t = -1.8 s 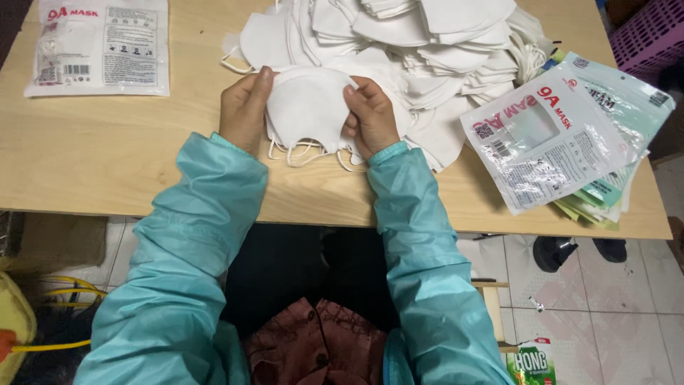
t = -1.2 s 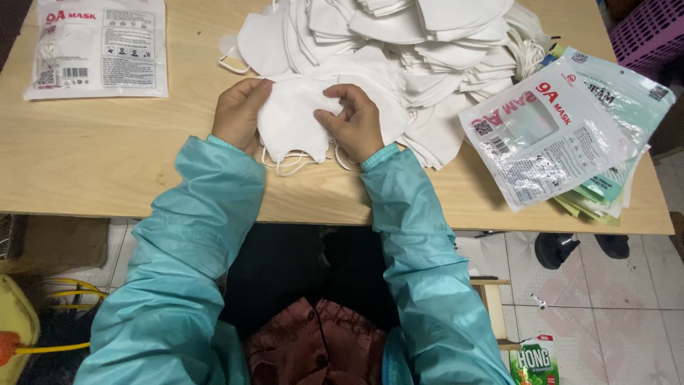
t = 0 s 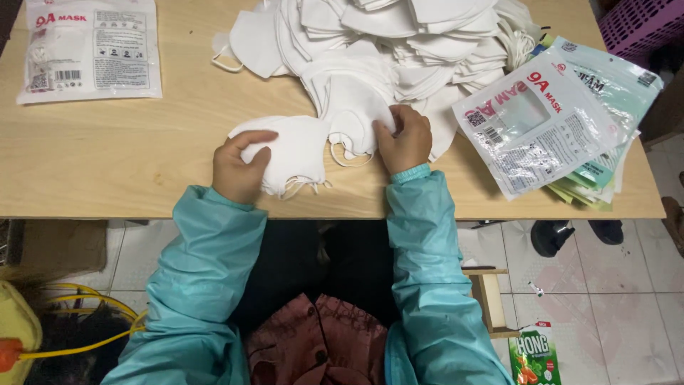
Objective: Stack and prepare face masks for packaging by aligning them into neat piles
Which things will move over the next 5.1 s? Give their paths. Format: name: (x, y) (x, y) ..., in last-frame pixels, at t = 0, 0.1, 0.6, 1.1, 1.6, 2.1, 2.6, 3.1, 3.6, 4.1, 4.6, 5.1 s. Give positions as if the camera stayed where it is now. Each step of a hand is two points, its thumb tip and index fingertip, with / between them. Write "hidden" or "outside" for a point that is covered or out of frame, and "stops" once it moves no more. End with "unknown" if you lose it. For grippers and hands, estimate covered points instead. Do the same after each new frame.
stack of white face masks: (284, 153) (283, 155) (289, 160) (291, 160) (292, 160) (285, 160) (293, 160) (292, 161) (298, 163) stops
white folded face mask: (358, 115) (362, 104) (295, 154) hidden hidden hidden hidden hidden hidden hidden hidden hidden
white folded face mask: hidden hidden hidden (357, 118) (358, 117) (346, 125) (294, 152) hidden hidden hidden hidden hidden
white folded face mask: hidden hidden hidden hidden hidden hidden (357, 114) (362, 106) (300, 152) (300, 153) hidden hidden
white folded face mask: hidden hidden hidden hidden hidden hidden hidden hidden (350, 103) (351, 105) (304, 142) (303, 147)
left hand: (269, 152)/(274, 136) (267, 153)/(274, 139) (275, 152)/(271, 145) (271, 156)/(279, 141) (273, 156)/(279, 141) (275, 143)/(281, 141) (271, 148)/(272, 145) (274, 148)/(281, 141) (276, 149)/(274, 148) (274, 153)/(270, 146) (285, 149)/(282, 147) (276, 151)/(270, 158)
right hand: (375, 124)/(390, 112) (394, 107)/(400, 103) (345, 138)/(352, 124) (380, 126)/(399, 108) (369, 124)/(397, 104) (372, 137)/(376, 135) (371, 137)/(400, 110) (400, 125)/(402, 120) (375, 116)/(395, 99) (380, 109)/(385, 105) (339, 147)/(343, 147) (363, 103)/(373, 84)

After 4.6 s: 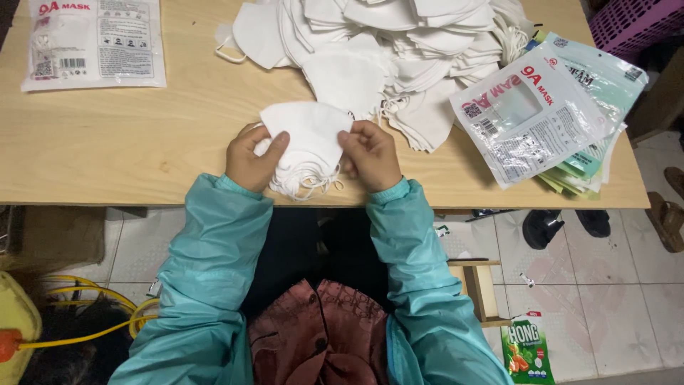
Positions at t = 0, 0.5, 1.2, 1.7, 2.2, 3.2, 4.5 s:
white folded face mask: hidden (340, 90) (309, 134) (308, 142) hidden hidden hidden
white folded face mask: hidden hidden hidden (337, 84) (339, 92) (357, 91) (306, 143)
left hand: (288, 136)/(286, 134) (279, 138)/(273, 145) (276, 133)/(282, 134) (281, 138)/(284, 136) (282, 139)/(285, 139) (279, 133)/(281, 136) (280, 138)/(287, 133)
right hand: (341, 135)/(344, 135) (363, 93)/(373, 74) (344, 125)/(347, 119) (363, 87)/(371, 61) (372, 91)/(373, 88) (399, 101)/(394, 93) (398, 72)/(403, 73)

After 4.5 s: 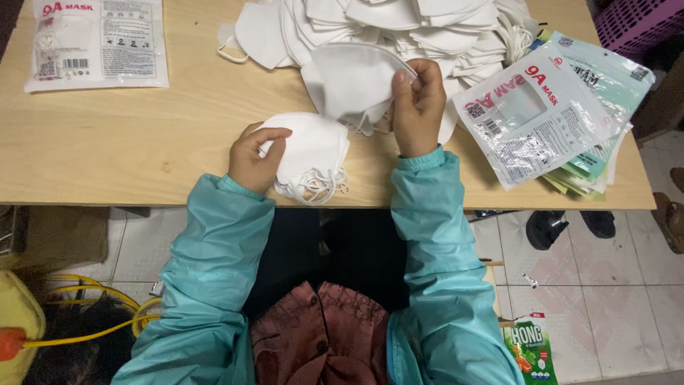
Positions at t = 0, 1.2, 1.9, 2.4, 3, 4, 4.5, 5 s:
stack of white face masks: (307, 153) (307, 153) (298, 157) (304, 149) (300, 149) (300, 137) (296, 136) (252, 125)
white folded face mask: (358, 81) (308, 142) hidden hidden hidden hidden hidden hidden
white folded face mask: hidden (348, 73) (333, 148) (401, 110) (305, 133) (303, 129) hidden hidden
white folded face mask: hidden hidden (352, 72) (352, 72) (352, 72) (353, 76) (363, 58) (258, 112)
left hand: (281, 139)/(289, 133) (281, 137)/(284, 132) (265, 123)/(282, 131) (278, 131)/(280, 130) (276, 136)/(278, 125) (277, 134)/(275, 121) (267, 129)/(223, 92) (213, 123)/(204, 118)
right hand: (400, 72)/(404, 73) (388, 69)/(393, 66) (358, 118)/(361, 111) (438, 92)/(438, 91) (338, 110)/(340, 111) (366, 91)/(386, 59) (402, 65)/(405, 67) (308, 132)/(319, 103)

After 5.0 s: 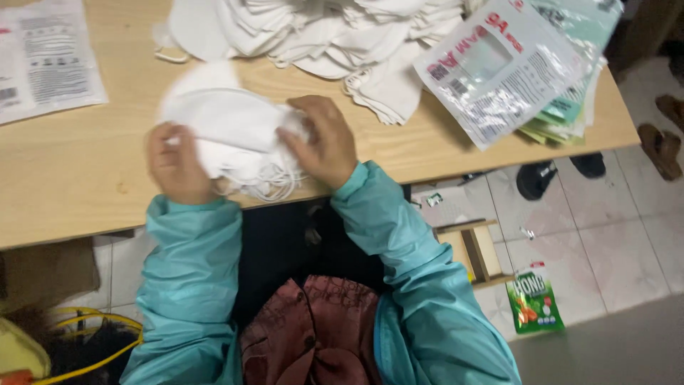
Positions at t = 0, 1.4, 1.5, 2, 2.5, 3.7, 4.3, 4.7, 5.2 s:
stack of white face masks: (224, 130) (242, 135) (244, 134) (261, 140) (256, 140) (257, 142) (259, 142) stops
white folded face mask: (227, 118) (256, 126) (259, 124) hidden hidden hidden hidden hidden hidden
white folded face mask: hidden (309, 90) (338, 79) (269, 137) (262, 136) hidden hidden hidden hidden
white folded face mask: hidden hidden hidden (331, 101) (323, 101) (270, 137) (266, 136) hidden hidden
white folded face mask: hidden hidden hidden hidden hidden (328, 99) (329, 84) (271, 139) (271, 140)
left hand: (186, 131)/(176, 127) (219, 137)/(222, 122) (223, 134)/(222, 119) (242, 135)/(241, 133) (230, 130)/(234, 136) (236, 134)/(235, 139) (228, 131)/(229, 135) (241, 133)/(236, 127) (233, 133)/(227, 123)
right hand: (281, 134)/(290, 104) (326, 108)/(327, 101) (343, 98)/(345, 94) (287, 152)/(288, 140) (340, 130)/(338, 123) (309, 144)/(303, 132) (343, 116)/(339, 106) (277, 170)/(276, 151) (332, 135)/(330, 117)

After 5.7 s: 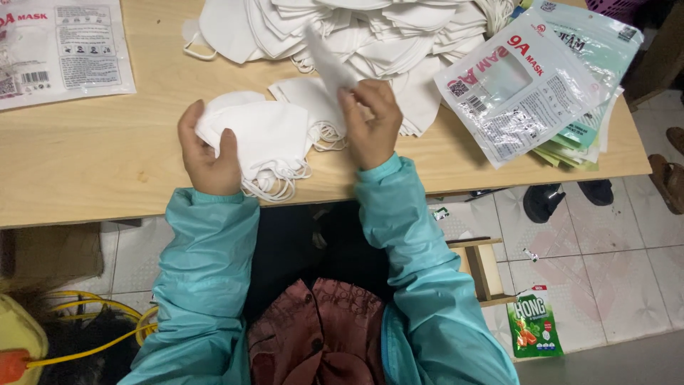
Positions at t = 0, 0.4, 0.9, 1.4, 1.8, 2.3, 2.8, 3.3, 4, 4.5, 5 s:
stack of white face masks: (256, 139) (253, 141) (252, 132) (274, 81) (281, 60) (309, 86) (318, 103) (323, 111) stops
white folded face mask: (332, 66) (266, 132) (252, 121) hidden hidden hidden hidden hidden hidden hidden hidden
white folded face mask: hidden (317, 102) (319, 101) (337, 101) (340, 102) (402, 35) (318, 76) hidden hidden hidden hidden
small bunch of white face masks: hidden hidden hidden hidden hidden hidden hidden (296, 66) (268, 62) (299, 73) (256, 47)
left hand: (228, 130)/(198, 106) (238, 130)/(236, 128) (203, 126)/(205, 124) (225, 72)/(228, 71) (247, 45)/(250, 50) (275, 62)/(277, 63) (274, 58)/(278, 79) (267, 57)/(272, 51) (238, 57)/(245, 48) (273, 61)/(273, 53) (239, 54)/(241, 41)
right hand: (344, 91)/(346, 86) (273, 163)/(271, 155) (330, 123)/(329, 104) (335, 108)/(356, 77) (335, 109)/(367, 62) (421, 60)/(434, 51) (339, 84)/(352, 63) (355, 71)/(360, 57) (351, 79)/(362, 68) (336, 82)/(341, 68) (356, 80)/(363, 72)

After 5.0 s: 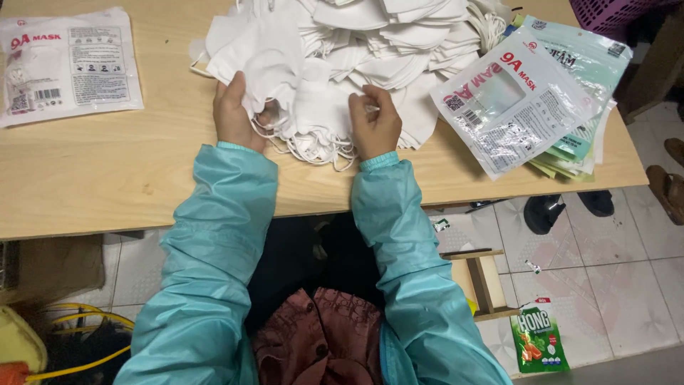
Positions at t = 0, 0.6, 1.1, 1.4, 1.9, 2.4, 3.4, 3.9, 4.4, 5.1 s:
small bunch of white face masks: (260, 66) (262, 66) (268, 71) (272, 75) (248, 70) (285, 82) (293, 83) (289, 86) (289, 84) (303, 94)
white folded face mask: hidden (333, 91) (355, 76) (361, 75) (366, 73) (367, 77) (372, 83) (362, 77) (295, 84) hidden
white folded face mask: hidden hidden hidden hidden hidden hidden hidden hidden (358, 76) (321, 99)
left hand: (243, 73)/(245, 61) (242, 75)/(242, 61) (249, 81)/(208, 47) (248, 83)/(215, 49) (228, 80)/(214, 63) (264, 78)/(259, 65) (277, 86)/(262, 62) (274, 78)/(272, 65) (275, 82)/(259, 63) (267, 72)/(281, 68)
right hand: (355, 97)/(362, 89) (352, 97)/(366, 81) (383, 93)/(391, 97) (393, 90)/(407, 83) (394, 88)/(396, 85) (398, 87)/(403, 88) (389, 92)/(422, 79) (398, 85)/(402, 83) (380, 92)/(417, 72) (350, 97)/(354, 93)

